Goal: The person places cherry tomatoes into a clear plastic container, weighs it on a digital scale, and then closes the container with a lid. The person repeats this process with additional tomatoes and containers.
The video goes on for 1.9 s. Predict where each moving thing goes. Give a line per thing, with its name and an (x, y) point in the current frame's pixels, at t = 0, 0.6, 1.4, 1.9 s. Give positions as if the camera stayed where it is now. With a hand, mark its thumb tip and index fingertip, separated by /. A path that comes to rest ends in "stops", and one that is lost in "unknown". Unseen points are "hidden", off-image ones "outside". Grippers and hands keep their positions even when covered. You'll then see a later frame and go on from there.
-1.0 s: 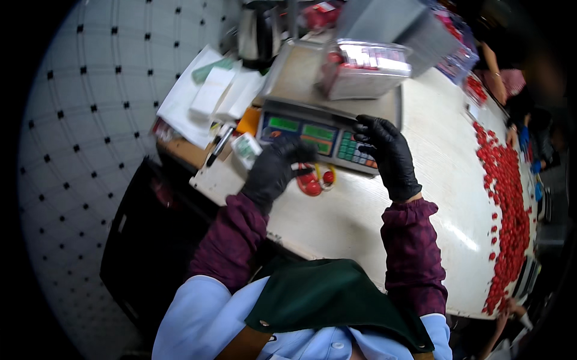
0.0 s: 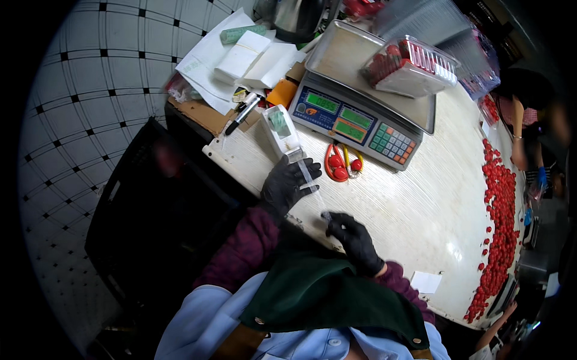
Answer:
clear plastic container of cherry tomatoes: (410, 67) (410, 67) (395, 67) (420, 65)
left hand: (289, 157)/(312, 159) (316, 140)/(325, 136) (380, 44)/(382, 49) (395, 68)/(426, 31)
right hand: (330, 225)/(326, 217) (354, 227)/(348, 226) (396, 85)/(385, 91) (355, 207)/(347, 207)

